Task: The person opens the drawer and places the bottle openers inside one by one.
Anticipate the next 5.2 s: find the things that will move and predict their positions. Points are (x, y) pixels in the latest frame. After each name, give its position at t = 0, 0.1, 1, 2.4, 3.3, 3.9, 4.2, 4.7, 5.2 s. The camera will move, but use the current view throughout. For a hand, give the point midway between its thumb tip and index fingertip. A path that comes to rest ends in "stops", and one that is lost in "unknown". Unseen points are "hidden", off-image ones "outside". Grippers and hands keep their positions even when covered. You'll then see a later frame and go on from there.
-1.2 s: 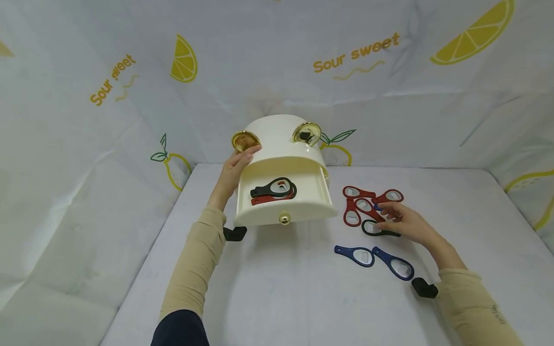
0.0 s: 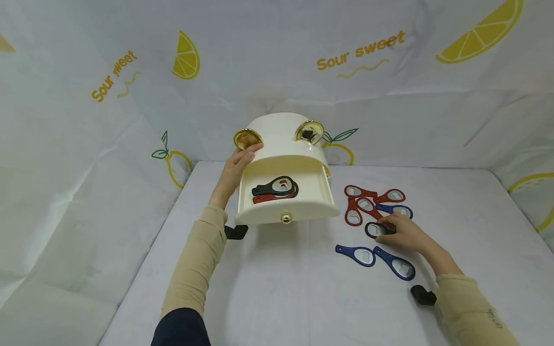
black bottle opener: (379, 230) (379, 229) (381, 216) (340, 173) (289, 171) (277, 184) stops
right hand: (384, 233) (384, 232) (386, 217) (343, 175) (292, 173) (281, 186) (282, 186) (282, 185) (286, 179)

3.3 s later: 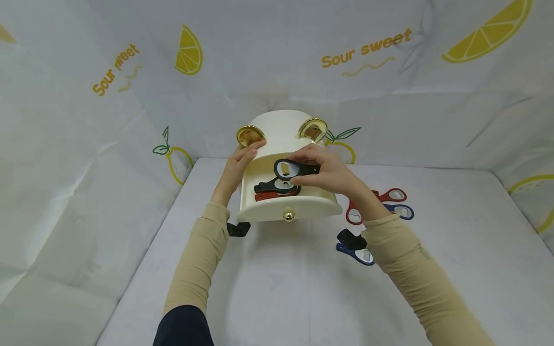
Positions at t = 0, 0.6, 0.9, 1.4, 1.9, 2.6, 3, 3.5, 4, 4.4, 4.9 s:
black bottle opener: (294, 169) (282, 182) stops
cream arched top drawer: (289, 196) (289, 196) (289, 196) (289, 196) (289, 196) (289, 196) (289, 196) (289, 196) (288, 196) (286, 187) (285, 172)
right hand: (295, 171) (284, 185) (285, 184) (285, 183) (290, 177) (310, 188) (312, 207) (298, 221) (294, 220) (292, 205) (292, 184)

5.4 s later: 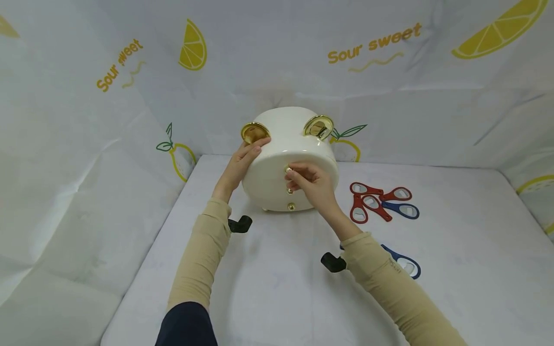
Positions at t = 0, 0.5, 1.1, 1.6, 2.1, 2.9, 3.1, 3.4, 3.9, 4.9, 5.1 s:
cream rectangular middle drawer: (290, 190) (290, 190) (290, 190) (290, 191) (290, 191) (290, 195) (291, 197) (292, 201) (293, 209) (292, 215) (293, 215)
right hand: (296, 171) (295, 171) (303, 187) (296, 192) (296, 191) (295, 208) (297, 212) (299, 219) (301, 233) (300, 244) (300, 245)

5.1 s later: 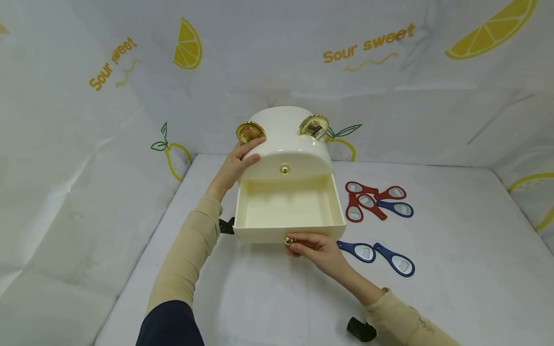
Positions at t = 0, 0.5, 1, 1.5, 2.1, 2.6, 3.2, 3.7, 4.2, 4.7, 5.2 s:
blue bottle opener: (396, 260) (396, 260) (396, 260) (396, 260) (396, 260) (397, 261) (400, 256) (399, 234) (392, 208) (355, 188) (316, 180)
right hand: (296, 244) (310, 240) (355, 230) (397, 238) (406, 259) (407, 269) (409, 262) (410, 243) (404, 220) (369, 198) (330, 188)

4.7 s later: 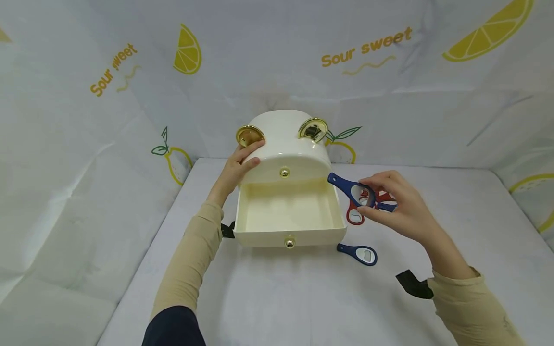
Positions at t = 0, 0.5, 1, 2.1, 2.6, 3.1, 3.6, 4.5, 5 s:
blue bottle opener: (354, 190) (316, 183) (284, 196) (285, 213) stops
right hand: (368, 200) (329, 190) (296, 202) (297, 215) (299, 216) (294, 215) (295, 207) (357, 206) (374, 234)

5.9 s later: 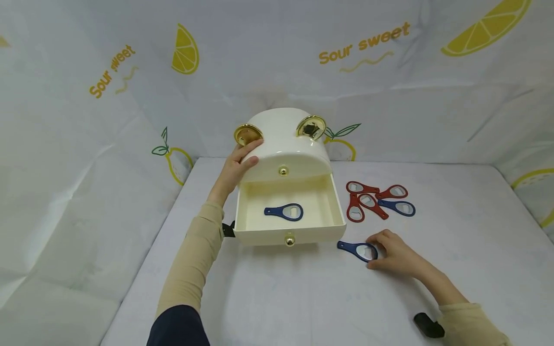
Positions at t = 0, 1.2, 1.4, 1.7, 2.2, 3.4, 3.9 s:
blue bottle opener: (359, 250) (378, 219) (376, 206) (357, 189) (310, 182) (282, 210) (283, 211)
right hand: (373, 256) (395, 225) (394, 213) (376, 197) (332, 188) (294, 213) (299, 213)

